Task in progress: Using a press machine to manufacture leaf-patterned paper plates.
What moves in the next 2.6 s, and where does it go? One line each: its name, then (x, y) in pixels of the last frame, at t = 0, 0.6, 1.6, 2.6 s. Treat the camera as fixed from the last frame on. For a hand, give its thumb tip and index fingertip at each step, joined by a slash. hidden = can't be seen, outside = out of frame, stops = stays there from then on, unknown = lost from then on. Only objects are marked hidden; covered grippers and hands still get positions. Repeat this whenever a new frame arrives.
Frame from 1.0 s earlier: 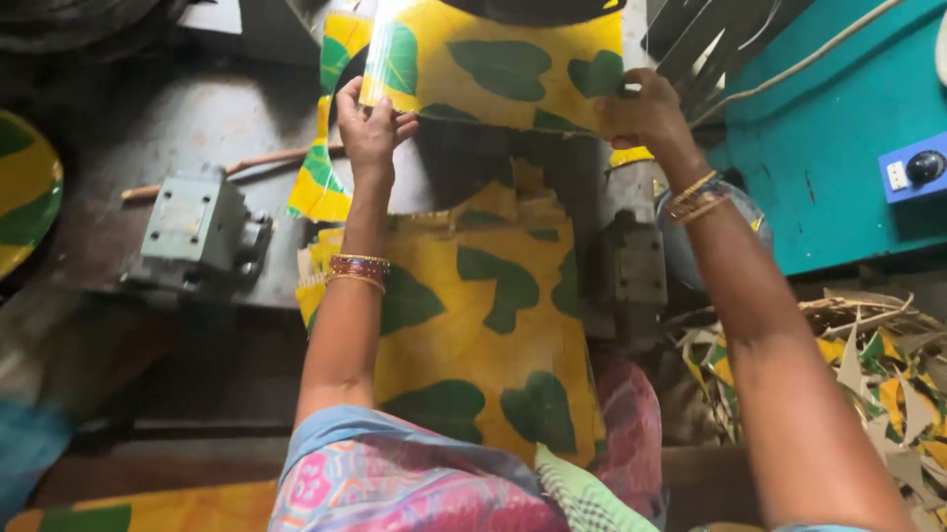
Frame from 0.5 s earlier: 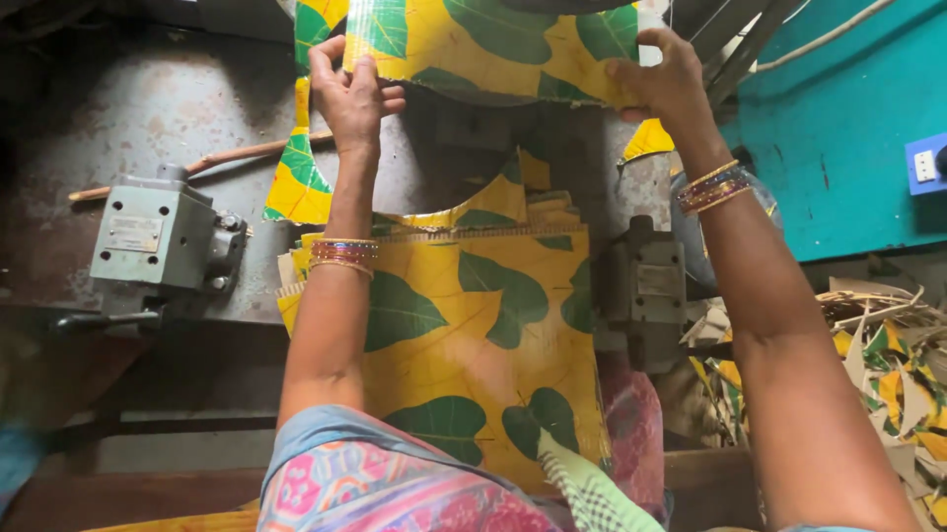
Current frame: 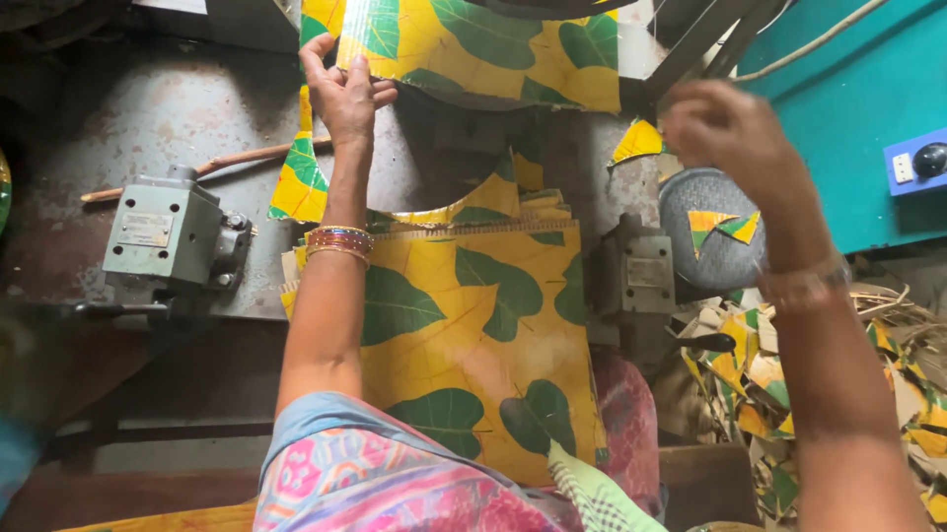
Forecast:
yellow leaf-patterned paper sheet: (481, 49) (464, 147) stops
black-handled press control lever: (704, 343) (658, 365) (690, 421) (686, 402)
left hand: (358, 55)/(331, 38) (302, 201)/(273, 188) (332, 205)/(332, 213) (330, 122)/(330, 133)
right hand: (675, 124)/(673, 97) (656, 362)/(651, 369) (687, 429)/(686, 438) (683, 402)/(680, 408)

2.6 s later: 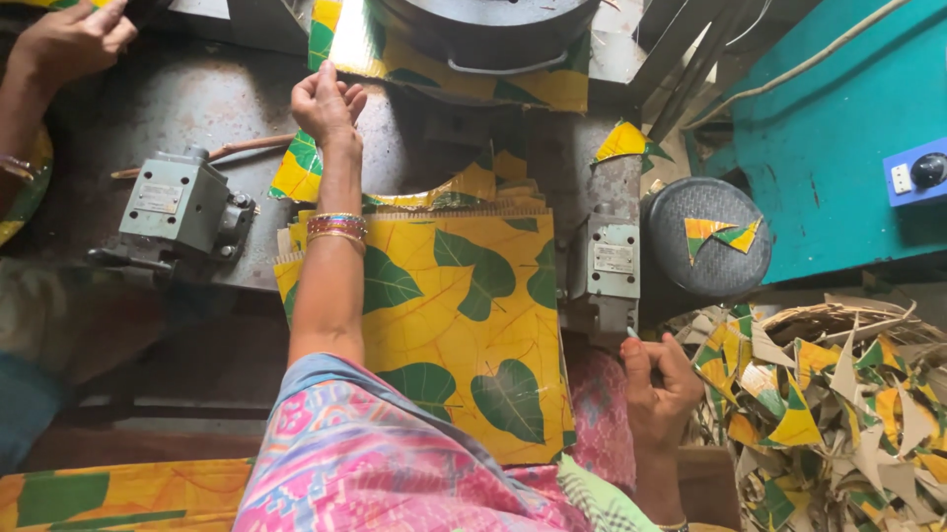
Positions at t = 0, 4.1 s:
right hand: (633, 342)/(631, 350) (626, 284)/(634, 291)

